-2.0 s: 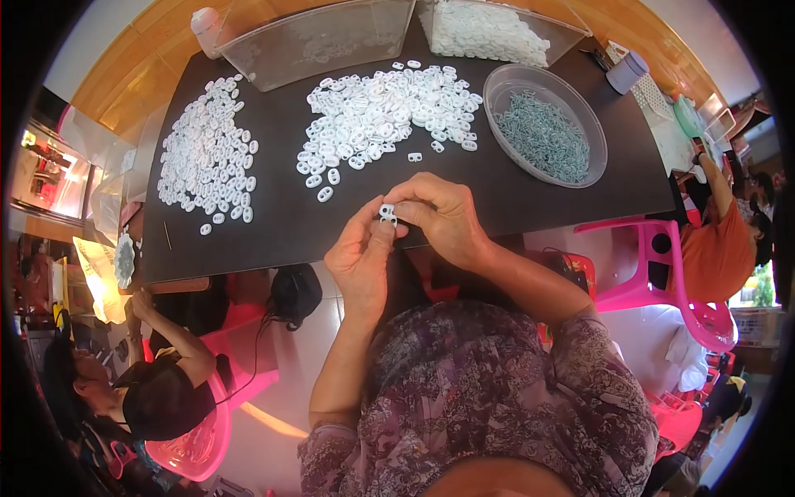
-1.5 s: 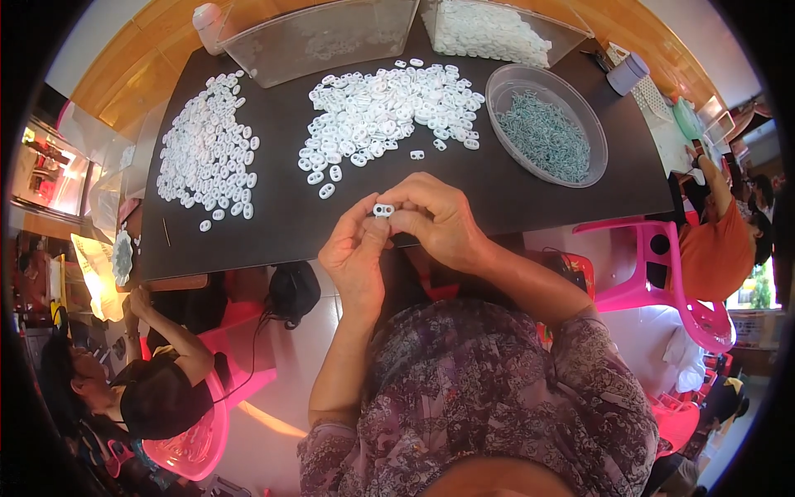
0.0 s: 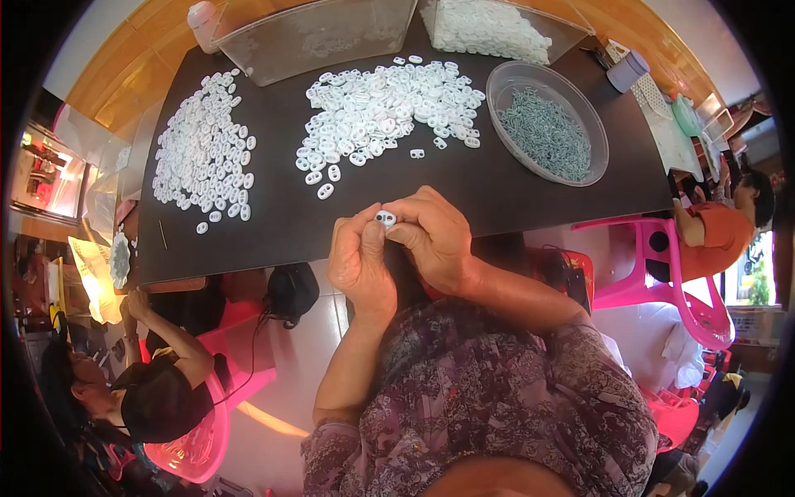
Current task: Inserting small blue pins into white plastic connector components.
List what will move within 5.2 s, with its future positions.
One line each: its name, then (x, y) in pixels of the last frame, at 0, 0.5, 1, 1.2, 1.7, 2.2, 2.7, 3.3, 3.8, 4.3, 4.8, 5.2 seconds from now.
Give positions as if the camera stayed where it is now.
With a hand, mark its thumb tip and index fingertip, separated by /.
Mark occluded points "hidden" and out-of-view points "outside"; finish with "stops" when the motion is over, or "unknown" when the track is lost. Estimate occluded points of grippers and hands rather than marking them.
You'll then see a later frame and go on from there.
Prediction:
white plastic connector assembly: (385, 219) (390, 220) (387, 228) (384, 230) (381, 232) stops
left hand: (377, 222)/(375, 209) (383, 225)/(379, 206) (379, 233)/(379, 217) (370, 236)/(377, 219) (371, 237)/(372, 216) (368, 238)/(370, 220) (376, 238)/(372, 218) (375, 237)/(369, 218) (386, 247)/(373, 222) (382, 246)/(368, 221) (378, 246)/(368, 222) (374, 243)/(369, 221)
right hand: (391, 228)/(391, 209) (395, 230)/(397, 206) (394, 236)/(396, 215) (387, 242)/(394, 220) (388, 243)/(388, 216) (389, 240)/(387, 219) (393, 233)/(389, 224) (389, 228)/(384, 224) (392, 234)/(390, 235) (389, 236)/(386, 236) (390, 239)/(385, 233) (385, 248)/(386, 226)

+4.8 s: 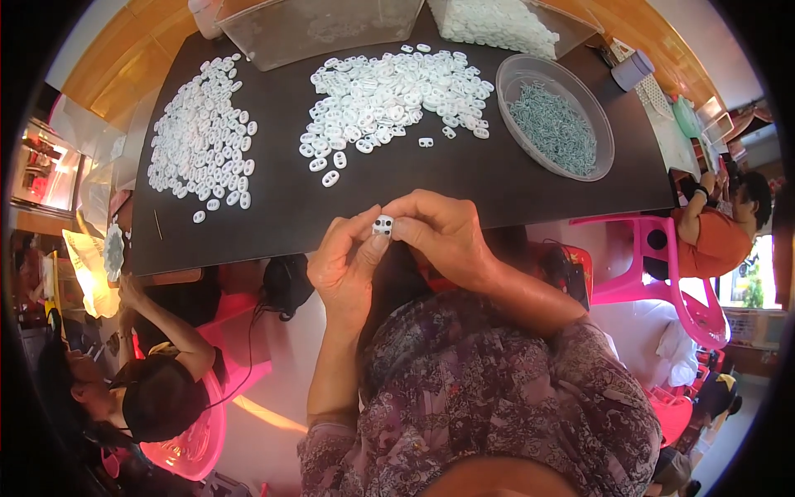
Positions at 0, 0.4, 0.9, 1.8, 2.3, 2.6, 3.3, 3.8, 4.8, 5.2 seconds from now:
white plastic connector assembly: (383, 226) (387, 225) (389, 225) (390, 233) (394, 236) (396, 219) (536, 50) hidden hidden hidden
small white plastic connector insert: hidden hidden hidden hidden hidden hidden hidden (424, 162) (426, 184) (427, 194)
left hand: (386, 237)/(375, 211) (383, 233)/(377, 210) (382, 230)/(378, 212) (378, 237)/(379, 220) (380, 236)/(385, 225) (383, 224)/(384, 209) (417, 156)/(426, 151) (416, 158)/(416, 146) (437, 196)/(442, 185) (429, 196)/(426, 197)
right hand: (398, 229)/(393, 223) (393, 238)/(396, 216) (392, 241)/(397, 217) (391, 244)/(398, 219) (392, 243)/(399, 225) (401, 223)/(403, 209) (545, 54)/(544, 50) (503, 36)/(503, 25) (447, 189)/(448, 192) (474, 190)/(475, 187)

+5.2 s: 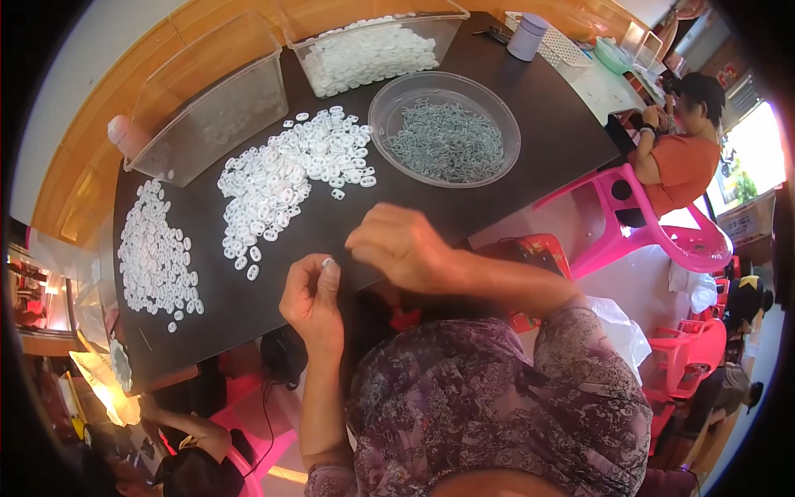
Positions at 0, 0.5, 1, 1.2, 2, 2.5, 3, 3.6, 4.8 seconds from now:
small white plastic connector insert: (328, 262) (333, 262) (330, 265) (332, 266) (334, 269) (334, 267) (316, 255) hidden (315, 272)
small blue metal pin: hidden hidden hidden hidden hidden hidden (352, 216) (328, 263) (320, 269)
left hand: (330, 264)/(329, 265) (328, 262)/(331, 261) (327, 265)/(329, 264) (330, 266)/(331, 264) (331, 271)/(331, 268) (329, 266)/(331, 265) (314, 255)/(317, 252) unknown
right hand: (363, 247)/(363, 243) (435, 143)/(432, 140) (398, 134)/(396, 134) (405, 117)/(401, 113) (415, 96)/(418, 97) (418, 93)/(423, 93) (365, 212)/(360, 207) (336, 264)/(330, 254) (327, 267)/(327, 264)

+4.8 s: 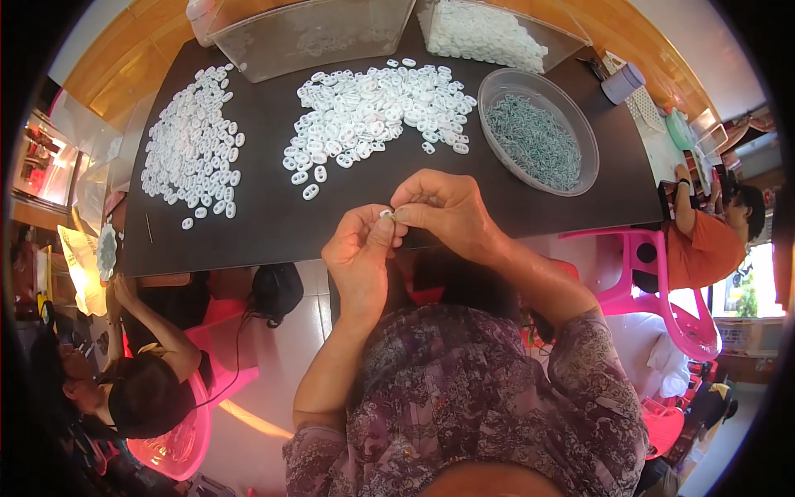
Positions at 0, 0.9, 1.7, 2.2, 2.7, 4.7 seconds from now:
small white plastic connector insert: (385, 214) (365, 205) (363, 208) (363, 207) hidden (365, 214)
small blue metal pin: (393, 212) (375, 202) (373, 205) (373, 205) hidden (376, 212)
white oval plastic connector shell: hidden hidden (433, 159) (427, 168) (429, 186) (393, 210)
left hand: (389, 215)/(392, 213) (364, 205)/(366, 202) stops
right hand: (401, 213)/(402, 210) (447, 155)/(445, 148) (457, 159)/(457, 153) (438, 172)/(436, 168) (440, 192)/(433, 178) (401, 212)/(391, 197)

